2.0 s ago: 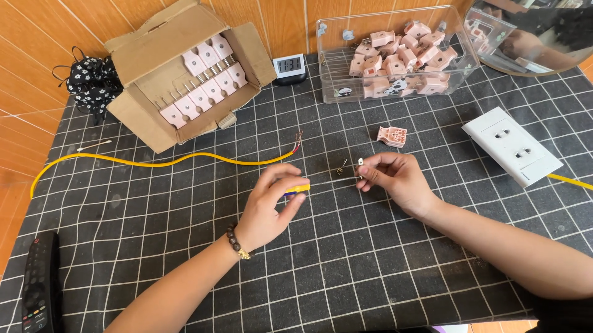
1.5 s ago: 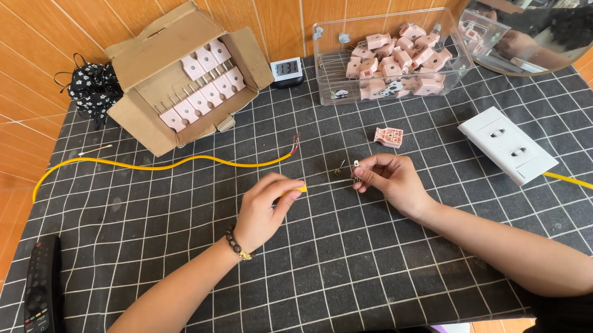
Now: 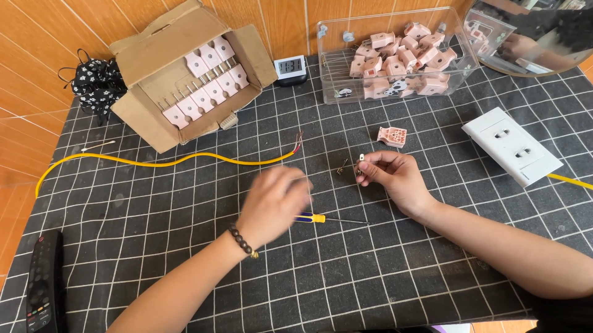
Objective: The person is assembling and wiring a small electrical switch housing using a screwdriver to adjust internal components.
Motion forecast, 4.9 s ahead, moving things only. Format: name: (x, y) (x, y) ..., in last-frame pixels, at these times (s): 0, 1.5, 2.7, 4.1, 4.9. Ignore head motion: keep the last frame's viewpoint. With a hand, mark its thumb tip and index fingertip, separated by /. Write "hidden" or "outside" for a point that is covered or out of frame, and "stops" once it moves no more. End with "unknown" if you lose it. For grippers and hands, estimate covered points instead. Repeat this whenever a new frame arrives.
yellow cable: (173, 164) (189, 189) (189, 190) (190, 186) (191, 196)
metal plug prong: (360, 166) (349, 185) (351, 191) (350, 205) (356, 187)
left hand: (307, 197)/(307, 187) (306, 204)/(318, 199) (300, 211)/(313, 207) (288, 211)/(307, 203) (298, 207)/(314, 204)
right hand: (359, 163)/(358, 163) (350, 183)/(345, 178) (353, 192)/(347, 184) (352, 204)/(347, 200) (360, 184)/(357, 182)

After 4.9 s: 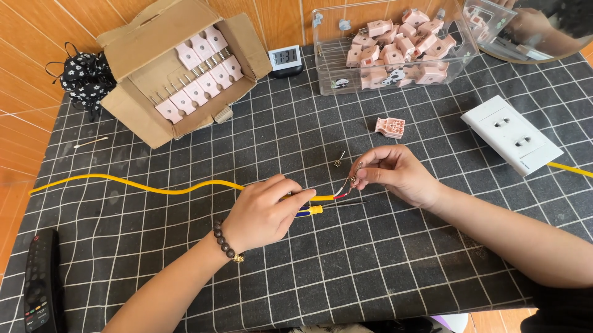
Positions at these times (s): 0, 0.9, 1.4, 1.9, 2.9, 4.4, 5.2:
yellow and blue screwdriver: (317, 210) (317, 210) (317, 210) (317, 210) (316, 203) (301, 189) (307, 188)
metal plug prong: (355, 179) (348, 182) (348, 188) (354, 186) (358, 162) (353, 168) (353, 169)
left hand: (296, 200)/(312, 196) (284, 204)/(306, 193) (287, 201)/(305, 193) (300, 207)/(316, 204) (307, 207)/(311, 196) (294, 196)/(300, 183) (300, 197)/(308, 193)
right hand: (358, 175)/(355, 173) (352, 184)/(350, 179) (352, 190)/(350, 183) (358, 184)/(353, 178) (360, 157)/(358, 156) (353, 167)/(352, 165) (352, 168)/(352, 166)

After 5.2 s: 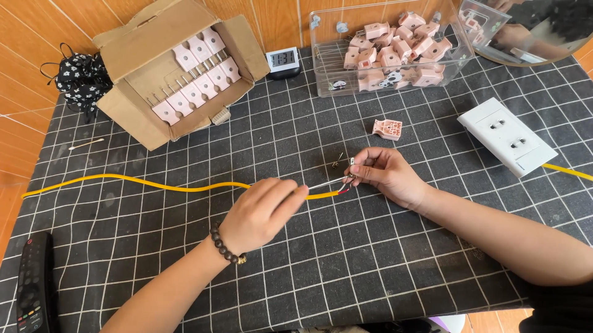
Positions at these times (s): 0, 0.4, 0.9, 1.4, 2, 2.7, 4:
yellow and blue screwdriver: (306, 189) (299, 190) (292, 185) (304, 225) (309, 229) (300, 213) (299, 213)
yellow cable: (183, 190) (184, 189) (184, 188) (188, 203) (190, 206) (187, 200) (187, 200)
metal plug prong: (351, 170) (350, 171) (351, 168) (352, 173) (351, 170) (344, 156) (343, 161)
metal plug prong: (336, 161) (336, 161) (336, 161) (336, 161) (336, 161) hidden (348, 167)
left hand: (298, 199)/(307, 194) (297, 197)/(302, 183) (291, 187)/(295, 177) (313, 214)/(313, 210) (321, 221)/(320, 215) (313, 209)/(313, 200) (311, 209)/(311, 200)

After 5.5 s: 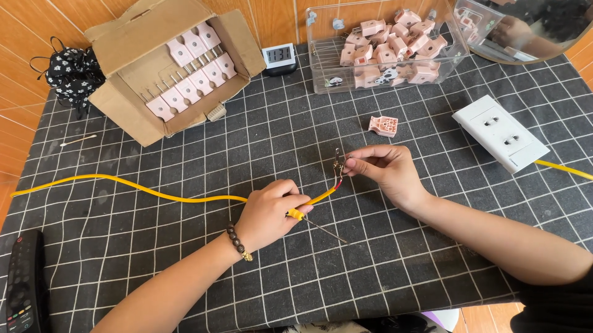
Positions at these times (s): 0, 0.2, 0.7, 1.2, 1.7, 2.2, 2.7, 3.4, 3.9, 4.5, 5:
yellow and blue screwdriver: (296, 215) (295, 213) (292, 206) (290, 177) (286, 182) (290, 183) (291, 186) (287, 188) (277, 171) stops
yellow cable: (182, 200) (181, 200) (180, 198) (180, 194) (180, 190) (180, 187) (179, 188) (178, 189) (177, 188) (179, 191) (178, 193)
metal plug prong: (337, 162) (338, 162) (339, 156) (343, 161) (343, 163) (346, 160) (344, 161) hidden hidden (333, 171) (324, 156)
metal plug prong: (345, 165) (344, 164) (348, 163) (348, 164) (346, 167) (348, 166) (347, 167) (348, 168) (346, 162) (340, 169) (328, 158)
left hand: (307, 210)/(307, 202) (307, 209)/(307, 199) (303, 205)/(302, 195) (288, 185)/(289, 171) (282, 177)/(285, 183) (291, 189)/(295, 170) (283, 190)/(297, 192) (287, 190)/(291, 178) (277, 171)/(282, 161) (305, 199)/(315, 189) (301, 197)/(311, 186)
right hand: (347, 161)/(346, 156) (348, 162)/(346, 158) (350, 161)/(348, 158) (350, 164)/(344, 157) (347, 168)/(343, 161) (347, 167)/(343, 162) (345, 170)/(343, 165) (347, 172)/(344, 166) (345, 166)/(343, 161) (364, 164)/(356, 154) (386, 135)/(387, 114)

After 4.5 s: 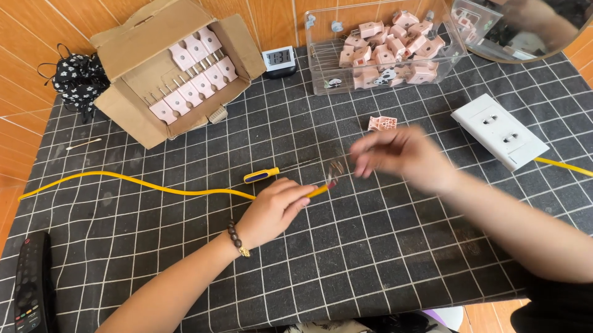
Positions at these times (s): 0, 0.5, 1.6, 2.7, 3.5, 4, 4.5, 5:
yellow cable: (182, 192) (180, 194) (180, 204) (182, 215) (185, 210) (184, 212) (180, 211) (179, 212)
metal plug prong: (333, 170) (324, 156) hidden hidden hidden hidden hidden hidden
metal plug prong: (339, 168) (328, 158) hidden hidden hidden hidden hidden hidden
pink plug housing base: (383, 123) (381, 123) (347, 165) (340, 181) (336, 190) (331, 202) stops
pink plug housing cover: hidden hidden (381, 126) (381, 126) (381, 126) (385, 128) (333, 172) (329, 177)
left hand: (305, 199)/(315, 189) (302, 197)/(311, 186) (305, 202)/(327, 187) (311, 220)/(331, 206) (329, 179)/(332, 176) (378, 138)/(386, 130) (331, 183)/(332, 171) (323, 190)/(326, 179)
right hand: (362, 163)/(354, 154) (385, 134)/(385, 114) (341, 176)/(334, 167) (334, 180)/(328, 175) (329, 190)/(325, 193) (324, 202)/(327, 207) (320, 210)/(326, 215) (324, 207)/(324, 210)

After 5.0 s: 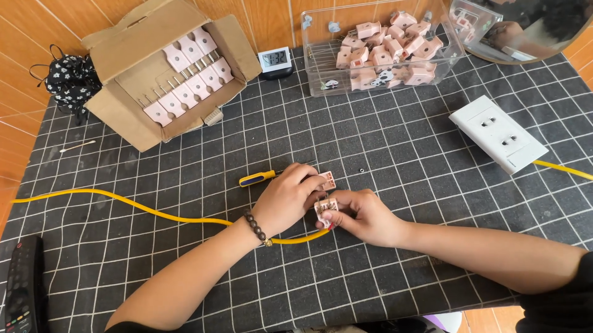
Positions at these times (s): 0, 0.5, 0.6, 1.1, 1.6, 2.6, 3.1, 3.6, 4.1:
yellow cable: (170, 217) (172, 215) (173, 214) (173, 210) (174, 208) stops
pink plug housing base: (326, 211) (333, 192) (334, 190) (337, 185) (338, 183) (339, 188) (343, 183) stops
pink plug housing cover: (325, 181) (316, 168) (321, 174) (318, 182) (309, 174) (331, 188) (337, 182) stops
left hand: (320, 194)/(322, 183) (308, 165)/(316, 162) (313, 171)/(318, 164) (311, 187)/(322, 164) (308, 189)/(311, 158) (326, 201)/(336, 183) (330, 202)/(338, 182) (327, 191)/(334, 168) (330, 193)/(337, 171)
right hand: (319, 213)/(319, 216) (329, 192)/(324, 191) (329, 191)/(324, 192) (331, 182)/(328, 194) (331, 177)/(324, 188) (338, 195)/(321, 176) (328, 197)/(322, 176) (334, 191)/(320, 178) (331, 187)/(321, 179)

